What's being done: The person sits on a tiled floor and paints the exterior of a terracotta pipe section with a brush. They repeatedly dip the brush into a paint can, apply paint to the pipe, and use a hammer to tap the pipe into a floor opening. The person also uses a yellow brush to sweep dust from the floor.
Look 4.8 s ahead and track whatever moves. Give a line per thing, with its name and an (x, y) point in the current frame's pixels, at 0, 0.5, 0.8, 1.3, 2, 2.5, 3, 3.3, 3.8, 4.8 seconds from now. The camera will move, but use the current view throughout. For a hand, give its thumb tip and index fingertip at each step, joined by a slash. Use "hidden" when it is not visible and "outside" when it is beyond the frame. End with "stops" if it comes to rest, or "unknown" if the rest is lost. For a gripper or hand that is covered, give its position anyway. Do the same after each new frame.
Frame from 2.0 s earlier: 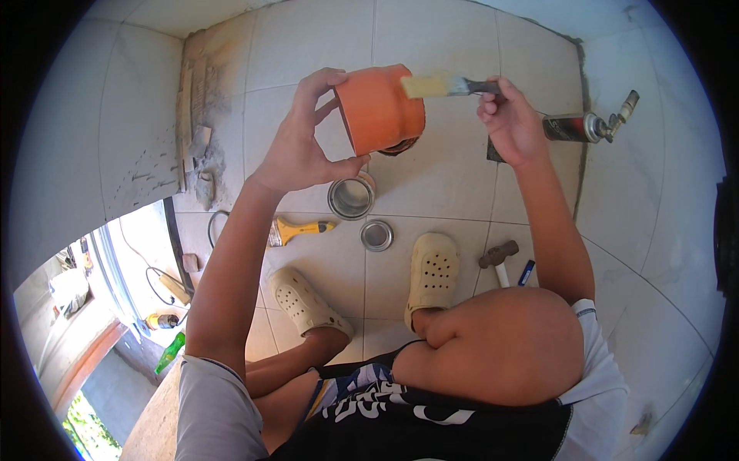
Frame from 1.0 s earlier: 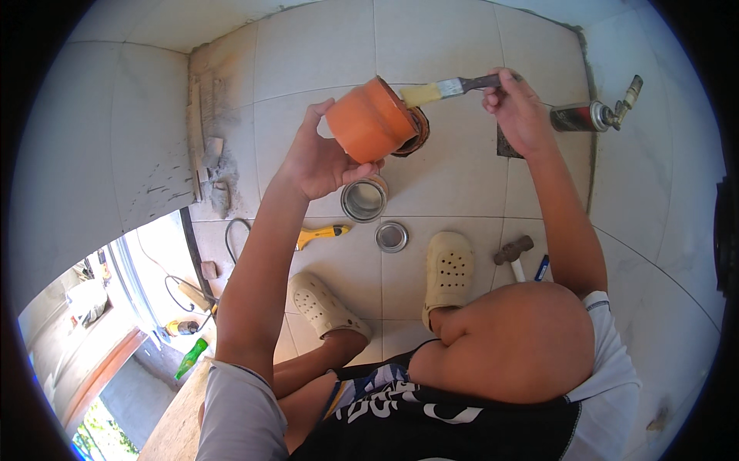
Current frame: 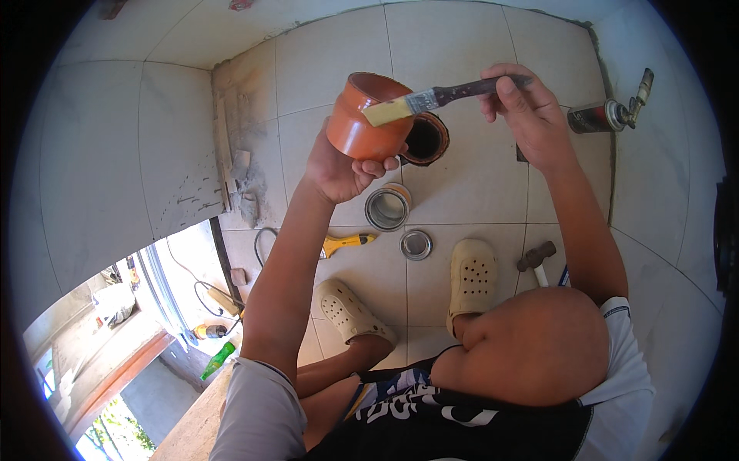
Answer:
orange pipe coupling: (369, 116) (364, 111) (373, 106) (395, 109) (382, 121) (379, 123) (388, 112) (389, 113) (383, 115) (406, 134)
small dark-handled paintbrush: (436, 98) (481, 95) (413, 196) (391, 207) (414, 195) (424, 179) (461, 97) (476, 101) (473, 103) (492, 100)
left hand: (345, 105)/(401, 122) (328, 101)/(387, 120) (329, 91)/(374, 119) (360, 98)/(373, 103) (341, 109)/(372, 136) (338, 113)/(379, 143) (348, 111)/(404, 131) (359, 109)/(422, 124) (350, 102)/(411, 115) (391, 180)/(373, 114)
right hand: (509, 84)/(484, 75) (541, 85)/(518, 78) (439, 194)/(428, 184) (396, 217)/(396, 208) (433, 181)/(429, 179) (463, 149)/(450, 154) (516, 93)/(492, 90) (525, 97)/(501, 92) (525, 86)/(500, 84) (535, 75)/(516, 82)

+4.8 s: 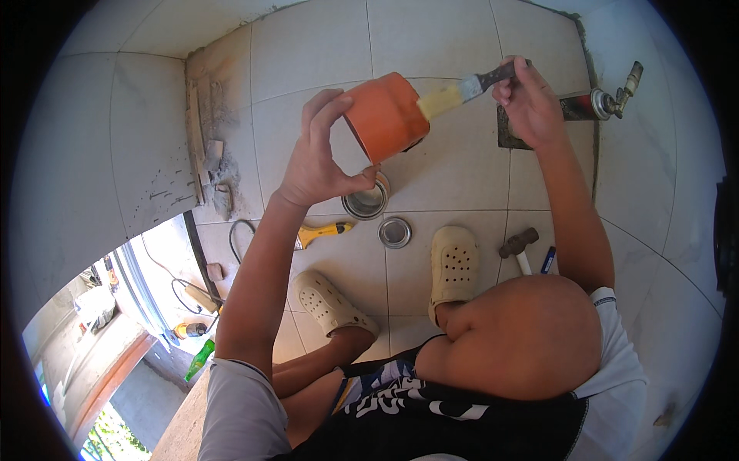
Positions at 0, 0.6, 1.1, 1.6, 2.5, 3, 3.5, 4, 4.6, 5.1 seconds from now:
orange pipe coupling: (385, 118) (398, 137) (383, 110) (379, 100) (383, 105) (379, 83) (381, 89) (367, 71) (405, 115) hidden
small dark-handled paintbrush: (476, 84) (449, 77) (461, 93) (457, 60) (463, 91) (404, 177) (381, 201) (409, 200) (502, 194) (516, 197)
open metal can with orange and white label: (366, 197) (366, 197) (366, 197) (366, 197) (366, 197) (366, 197) (366, 197) (366, 197) (466, 198) (481, 200)
left hand: (369, 166)/(351, 97) (365, 178)/(377, 125) (371, 160)/(346, 96) (336, 104)/(361, 84) (329, 70)/(381, 100) (378, 82)/(343, 68) (387, 97)/(360, 66) (378, 85)/(356, 58) (422, 125)/(401, 92) (431, 136)/(422, 107)
right hand: (521, 60)/(501, 67) (481, 53)/(481, 66) (490, 84)/(486, 92) (531, 76)/(507, 60) (521, 69)/(498, 74) (454, 158)/(446, 155) (380, 213)/(385, 200) (380, 236)/(431, 187) (450, 206)/(519, 197) (488, 201)/(562, 203)

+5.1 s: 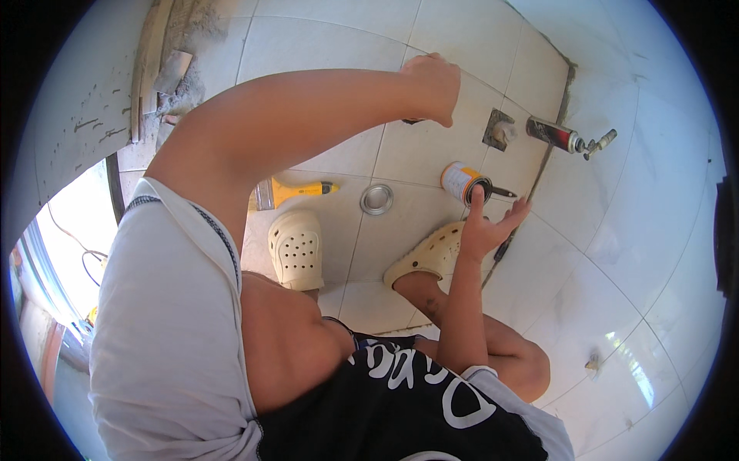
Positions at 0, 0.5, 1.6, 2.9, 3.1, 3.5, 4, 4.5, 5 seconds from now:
hammer with white handle: (469, 248) (469, 248) (469, 248) (469, 248) (469, 248) (469, 248) (459, 250) (548, 249) (425, 133)
left hand: (442, 118)/(439, 88) (430, 119)/(430, 101) (370, 27)/(371, 23) (385, 45)/(373, 34) (389, 53)/(377, 39) (398, 69)/(403, 42) (408, 100)/(438, 67) (389, 82)/(411, 49) (387, 84)/(357, 71)
right hand: (475, 188)/(529, 203) (488, 144)/(547, 151) (408, 118)/(429, 71) (402, 110)/(435, 73) (399, 105)/(438, 76) (480, 114)/(494, 107) (454, 243)/(464, 244) (537, 237)/(547, 244) (411, 143)/(433, 128)

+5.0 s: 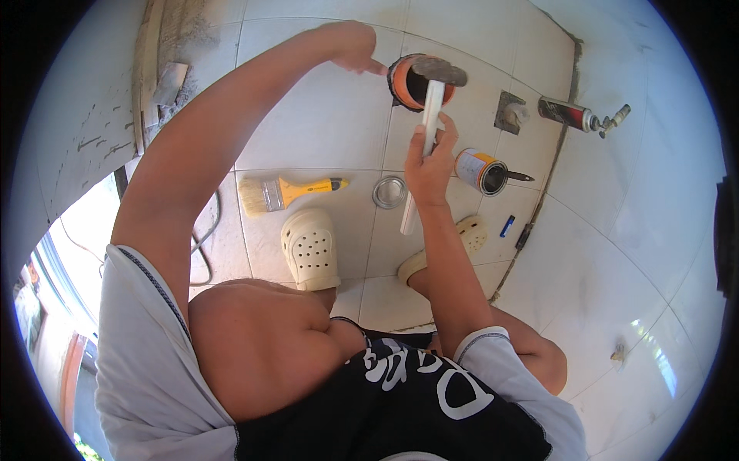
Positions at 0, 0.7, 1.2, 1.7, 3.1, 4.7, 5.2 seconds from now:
hammer with white handle: (431, 120) (430, 112) (434, 109) (435, 114) (441, 111) (435, 116) (441, 147)
left hand: (388, 74)/(356, 64) (415, 84)/(385, 103) (413, 85)/(387, 105) (416, 87)/(391, 104) (413, 89)/(386, 103) (413, 93)/(381, 109) (423, 56)/(393, 58)
right hand: (419, 132)/(440, 115) (424, 120)/(443, 105) (422, 119)/(441, 103) (428, 141)/(420, 147) (434, 139)/(428, 145) (424, 141)/(422, 149) (436, 157)/(429, 167)

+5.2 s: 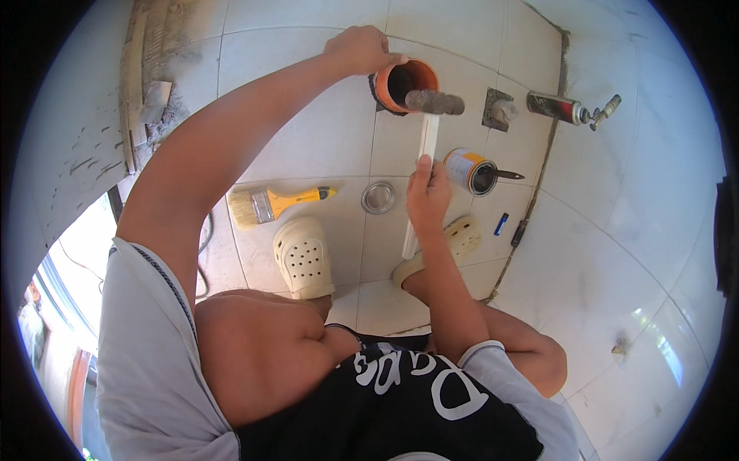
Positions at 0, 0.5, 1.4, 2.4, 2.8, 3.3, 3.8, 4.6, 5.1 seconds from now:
hammer with white handle: (427, 150) (422, 153) (423, 122) (449, 113) (426, 120) (433, 119) (441, 114) (416, 112) (532, 122)
left hand: (406, 58)/(376, 62) (407, 65)/(378, 63) (395, 59)/(373, 61) (390, 71)/(363, 83) (394, 86)/(374, 103) (396, 87)/(376, 101) (396, 90)/(377, 103) (396, 88)/(377, 102) (362, 54)/(346, 73)
right hand: (423, 160)/(417, 170) (415, 160)/(417, 165) (417, 123)/(419, 137) (440, 117)/(435, 135) (419, 125)/(424, 140) (430, 124)/(430, 137) (437, 118)/(433, 133) (410, 116)/(418, 131) (525, 146)/(533, 143)

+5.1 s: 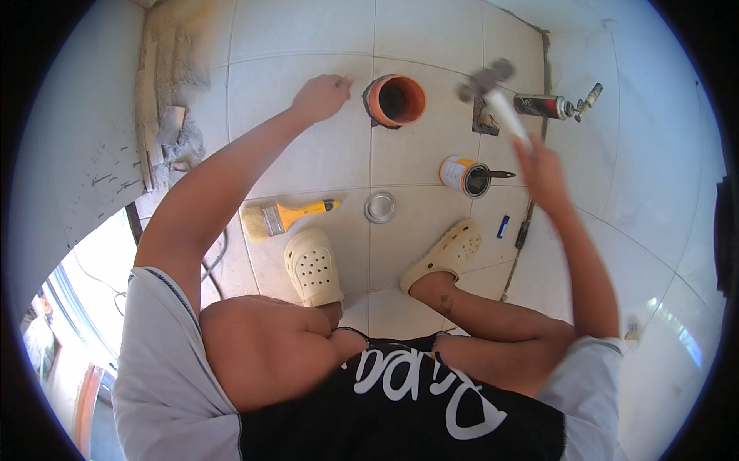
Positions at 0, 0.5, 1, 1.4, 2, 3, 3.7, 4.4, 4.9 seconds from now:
hammer with white handle: (512, 120) (497, 254) (473, 244) stops
left hand: (355, 76)/(342, 95) (337, 94)/(343, 78) (340, 99)/(366, 67) (343, 99)/(359, 74) (331, 147)/(321, 114) (159, 275)/(141, 272) (183, 264)/(160, 272) (182, 265)/(159, 269) (182, 268)/(170, 273)
right hand: (512, 144)/(520, 141) (523, 264)/(529, 264) (533, 264)/(533, 265) (526, 260)/(526, 262) (493, 262)/(498, 258) (440, 224)/(440, 204) (437, 227)/(432, 207) (435, 230)/(426, 209) (434, 228)/(425, 207)

